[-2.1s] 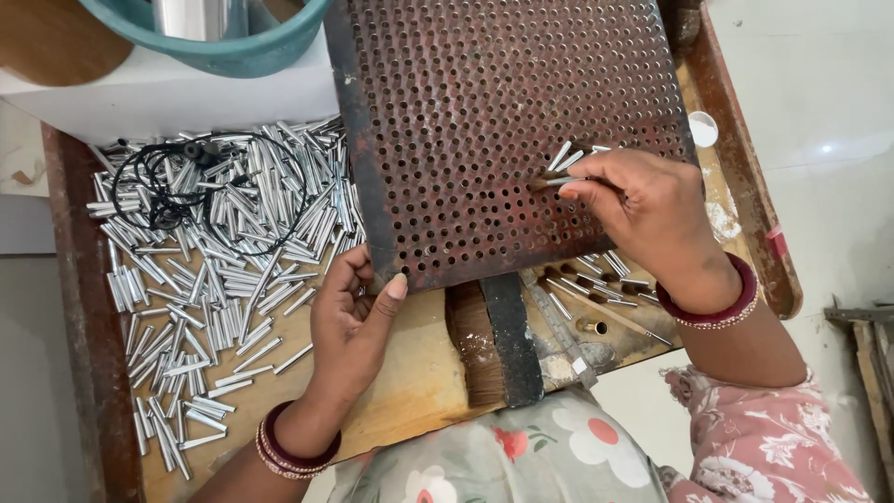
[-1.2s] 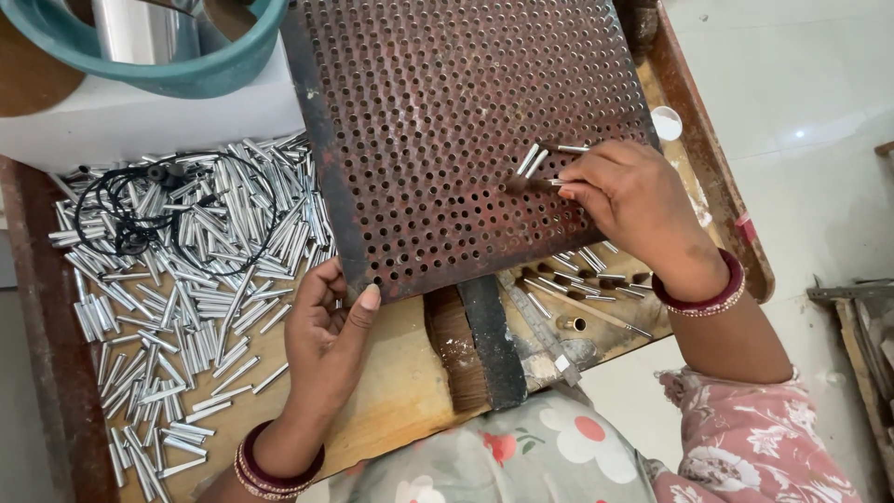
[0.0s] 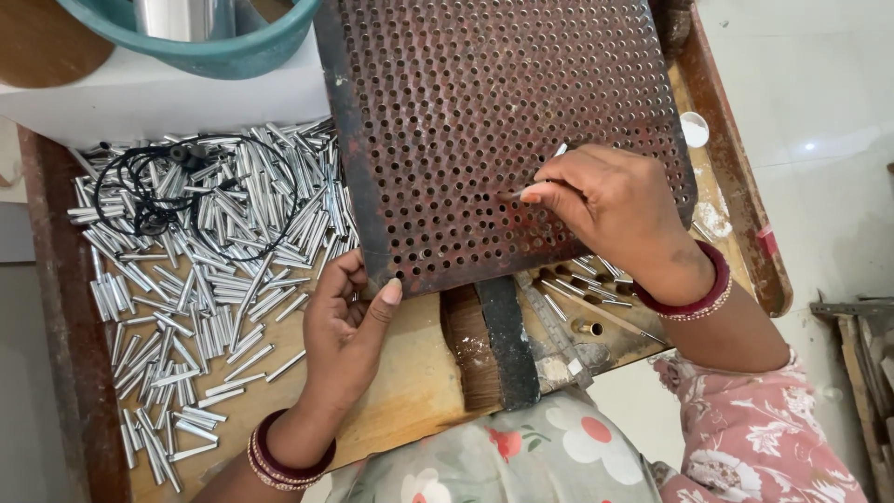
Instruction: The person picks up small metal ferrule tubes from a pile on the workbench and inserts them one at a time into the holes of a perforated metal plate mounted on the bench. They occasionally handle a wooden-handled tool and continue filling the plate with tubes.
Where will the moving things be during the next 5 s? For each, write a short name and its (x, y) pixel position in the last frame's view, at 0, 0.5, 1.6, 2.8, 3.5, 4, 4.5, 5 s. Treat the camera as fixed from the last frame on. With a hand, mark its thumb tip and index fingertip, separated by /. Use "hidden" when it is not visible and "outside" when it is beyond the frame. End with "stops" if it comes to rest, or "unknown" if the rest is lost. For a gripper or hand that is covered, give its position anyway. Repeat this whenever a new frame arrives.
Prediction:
silver ferrule with bristles: hidden (597, 185) hidden (509, 193) hidden hidden hidden hidden
silver ferrule with bristles: (560, 151) (560, 151) (560, 151) (560, 151) (557, 168) (577, 196) (584, 177) hidden
right hand: (526, 193)/(540, 179) (591, 163)/(606, 148) (519, 189)/(555, 180) (517, 196)/(533, 182) (587, 161)/(568, 147) (593, 193)/(589, 183) (593, 173)/(594, 158) (534, 183)/(581, 171)

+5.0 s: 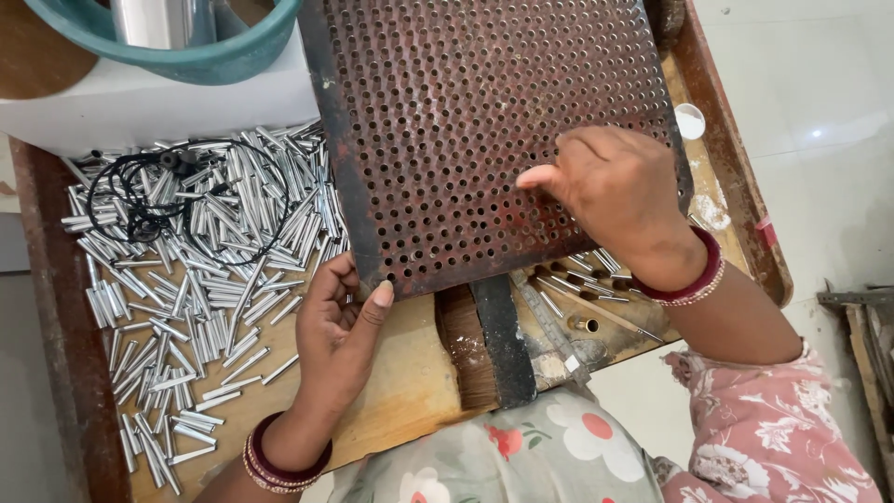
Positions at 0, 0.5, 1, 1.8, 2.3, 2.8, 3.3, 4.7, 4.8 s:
silver ferrule with bristles: (589, 149) (589, 149) (589, 149) (583, 150) (588, 159) (569, 190) hidden hidden hidden
right hand: (521, 180)/(569, 166) (588, 193)/(592, 185) (574, 189)/(584, 179) (583, 150)/(602, 150) (597, 171)/(603, 156) (575, 197)/(585, 182) (525, 202)/(563, 174) (605, 270)/(601, 252) (607, 283)/(615, 273)

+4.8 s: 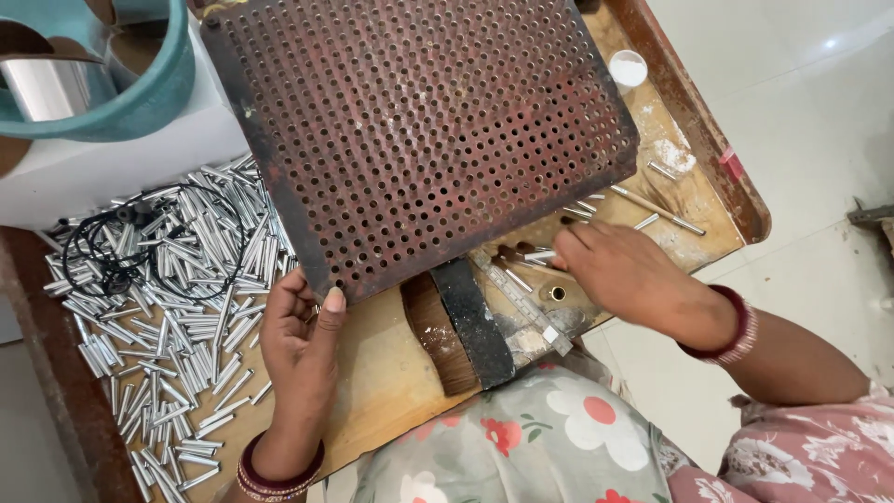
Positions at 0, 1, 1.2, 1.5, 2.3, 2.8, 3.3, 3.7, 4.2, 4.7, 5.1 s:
perforated metal plate: (425, 109) (416, 120) (416, 121) (414, 121) (409, 128) (407, 132) (409, 125) (422, 124) (416, 123) stops
silver ferrule with bristles: hidden (461, 186) (458, 190) (437, 190) hidden hidden hidden hidden hidden hidden hidden
silver ferrule with bristles: hidden hidden hidden hidden hidden hidden hidden (520, 167) (456, 195) (449, 207) (433, 204)
right hand: (566, 256)/(573, 245) (488, 180)/(484, 167) (482, 180)/(480, 168) (449, 182)/(474, 171) (470, 191)/(466, 185) (461, 207)/(465, 194) (417, 216)/(448, 193) (546, 174)/(544, 156) (482, 191)/(483, 182) (466, 198)/(473, 187) (433, 193)/(471, 182)

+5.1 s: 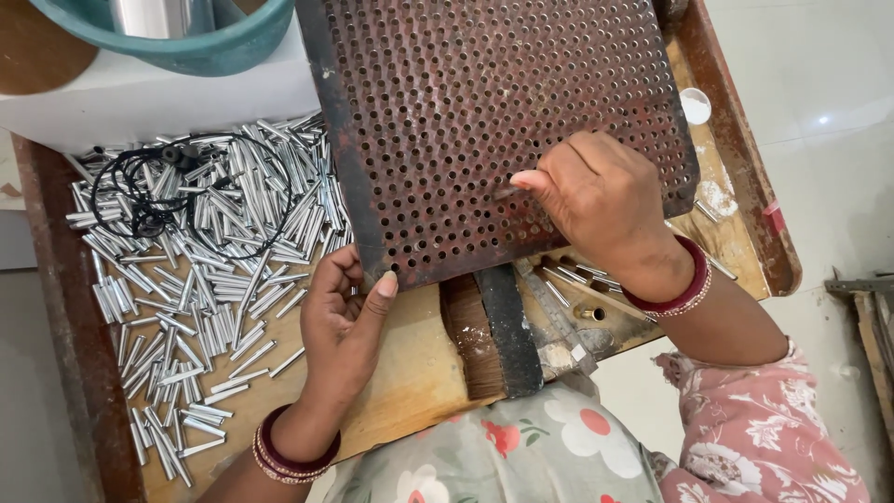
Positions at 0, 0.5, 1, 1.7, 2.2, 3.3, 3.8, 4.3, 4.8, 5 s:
perforated metal plate: (494, 109) (498, 103) (496, 107) (498, 111) (516, 129) (498, 121) (501, 122) (512, 121) (508, 122) (503, 119)
silver ferrule with bristles: hidden hidden hidden hidden (631, 238) (508, 212) hidden hidden hidden hidden
silver ferrule with bristles: hidden hidden hidden hidden hidden hidden hidden (568, 257) (585, 230) (560, 237)
left hand: (391, 281)/(375, 254) (391, 280)/(373, 258) (388, 279)/(368, 253) (393, 280)/(373, 258) (398, 278)/(373, 246) (402, 288)/(377, 244) stops
right hand: (512, 180)/(550, 177) (483, 189)/(528, 182) (605, 165)/(616, 161) (514, 193)/(557, 174) (623, 261)/(626, 251) (525, 208)/(542, 197) (547, 225)/(570, 210) (584, 273)/(588, 257) (603, 246)/(610, 236) (577, 236)/(586, 221)

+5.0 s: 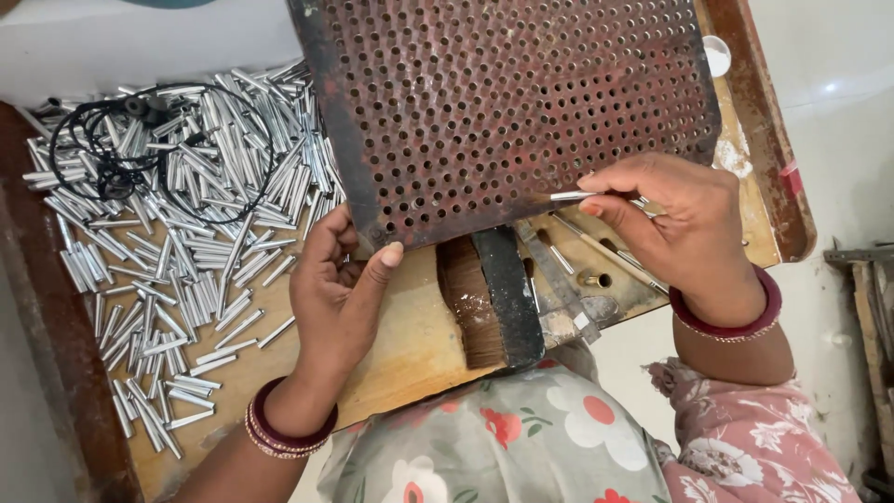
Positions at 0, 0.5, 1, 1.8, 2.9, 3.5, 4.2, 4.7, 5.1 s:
perforated metal plate: (503, 67) (499, 69) (505, 89) (503, 70) (501, 77) (512, 78) (497, 82) (504, 81) (511, 82)
silver ferrule with bristles: (562, 197) (512, 181) hidden hidden hidden hidden hidden hidden hidden
silver ferrule with bristles: hidden hidden hidden (572, 229) (539, 200) hidden hidden hidden hidden
silver ferrule with bristles: hidden hidden hidden hidden hidden (596, 241) (536, 205) hidden hidden
left hand: (393, 249)/(362, 207) (395, 252)/(363, 208) (395, 247)/(363, 203) (394, 250)/(368, 210) (392, 254)/(367, 214) (391, 253)/(359, 218) (389, 262)/(357, 225) (394, 259)/(364, 220) (396, 257)/(366, 215)
right hand: (580, 196)/(590, 180) (521, 184)/(551, 166) (543, 274)/(553, 249) (576, 253)/(585, 240) (545, 205)/(568, 179) (627, 251)/(632, 241) (547, 206)/(571, 194) (552, 227)/(520, 198) (587, 282)/(601, 259)

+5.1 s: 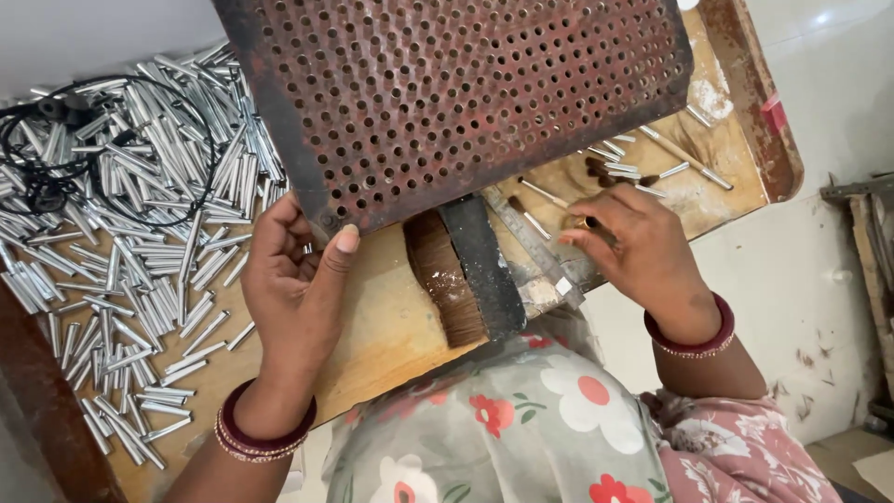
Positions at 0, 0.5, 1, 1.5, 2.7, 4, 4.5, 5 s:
perforated metal plate: (454, 28) (452, 27) (442, 34) (447, 26) (453, 26) (433, 26) stops
silver ferrule with bristles: (531, 219) (541, 213) (487, 151) hidden hidden hidden hidden hidden
right hand: (562, 242)/(576, 216) (559, 228)/(564, 213) (507, 149)/(522, 135) (602, 97)/(596, 86) (563, 130)/(563, 112) (446, 124)/(493, 94) (531, 114)/(525, 91) (531, 124)/(519, 96)

